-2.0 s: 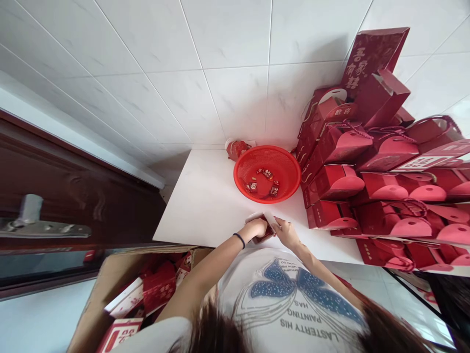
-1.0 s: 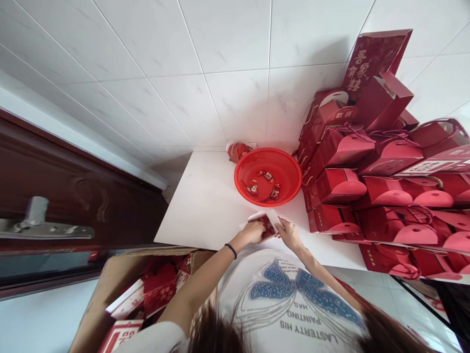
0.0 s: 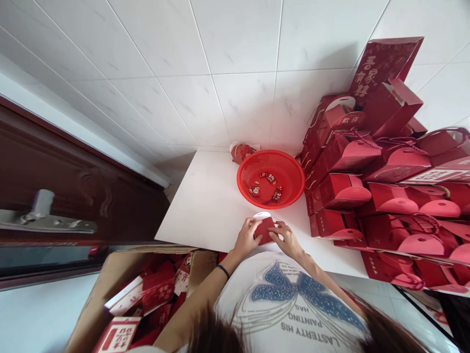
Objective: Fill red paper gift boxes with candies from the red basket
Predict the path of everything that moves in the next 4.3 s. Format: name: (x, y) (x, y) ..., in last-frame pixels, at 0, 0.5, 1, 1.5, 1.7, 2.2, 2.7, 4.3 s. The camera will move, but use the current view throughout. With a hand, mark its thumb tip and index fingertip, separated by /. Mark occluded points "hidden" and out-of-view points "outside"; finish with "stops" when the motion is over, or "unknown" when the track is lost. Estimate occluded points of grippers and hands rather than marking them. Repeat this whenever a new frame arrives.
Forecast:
red gift box with cord handle: (264, 228) (265, 230) (265, 230) (266, 230) (267, 230) (266, 230) (272, 232) outside
left hand: (259, 236)/(263, 221) (257, 234)/(261, 220) (268, 244)/(263, 226) (265, 236)/(264, 225) (264, 235)/(265, 224) (266, 234)/(265, 224) (278, 215)/(279, 214) (268, 208)/(270, 203)
right hand: (270, 232)/(266, 229) (271, 229)/(270, 219) (269, 229)/(269, 225) (278, 222)/(281, 232) (285, 225)/(291, 236) (267, 231)/(268, 231) (272, 230)/(274, 234) outside

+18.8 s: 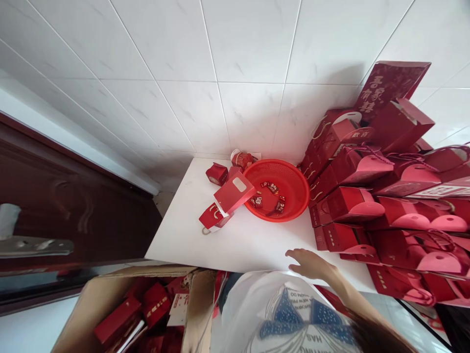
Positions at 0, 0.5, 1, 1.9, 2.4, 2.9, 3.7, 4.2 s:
pale pink gift box with red label: hidden hidden (136, 290) (230, 218) (252, 236) (271, 239) (274, 245) (277, 241)
white and red patterned gift box: hidden hidden (175, 231) (227, 189) (229, 193) stops
right hand: (292, 267)/(285, 257) (290, 264)/(283, 256) (287, 259)/(279, 251) (284, 253)/(278, 248) (265, 231)/(265, 237) (279, 232)/(277, 232) (281, 244)/(280, 230) (282, 238)/(284, 224)

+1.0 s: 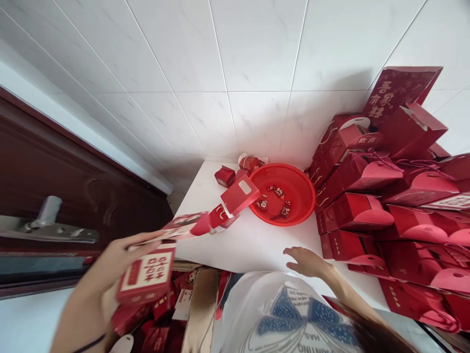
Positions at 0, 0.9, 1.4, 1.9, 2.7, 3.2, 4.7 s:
pale pink gift box with red label: (147, 276) (234, 219) (254, 238) (272, 242) (276, 248) (279, 245) (281, 248)
white and red patterned gift box: (182, 227) (233, 191) stops
left hand: (167, 237)/(164, 234) (229, 198)/(228, 202) (240, 220)/(242, 227) (269, 247)/(270, 247) (261, 253)/(262, 238) (266, 243)/(266, 230) (295, 229)/(294, 207)
right hand: (289, 264)/(282, 255) (287, 258)/(280, 253) (268, 233)/(268, 240) (283, 236)/(280, 236) (285, 249)/(284, 234) (285, 243)/(288, 228) (298, 219)/(293, 215)

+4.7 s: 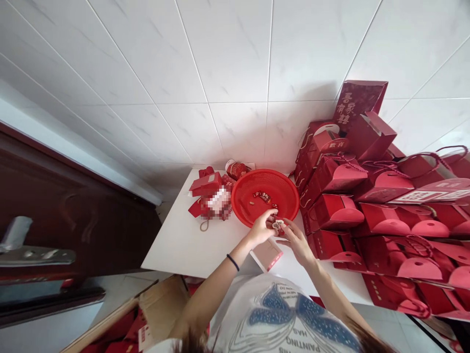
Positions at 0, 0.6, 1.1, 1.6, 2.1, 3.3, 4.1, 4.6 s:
handful of wrapped candies: (277, 226) (300, 243) (298, 244) (295, 240) (290, 239) (293, 236) (278, 243) (281, 246)
left hand: (280, 233)/(279, 211) (265, 217)/(269, 212) unknown
right hand: (282, 223)/(278, 219) (297, 234)/(296, 237) (293, 235)/(292, 237) (296, 232)/(291, 232) (291, 230)/(289, 232) (300, 230)/(298, 230) (278, 236)/(274, 233) (283, 240)/(280, 238)

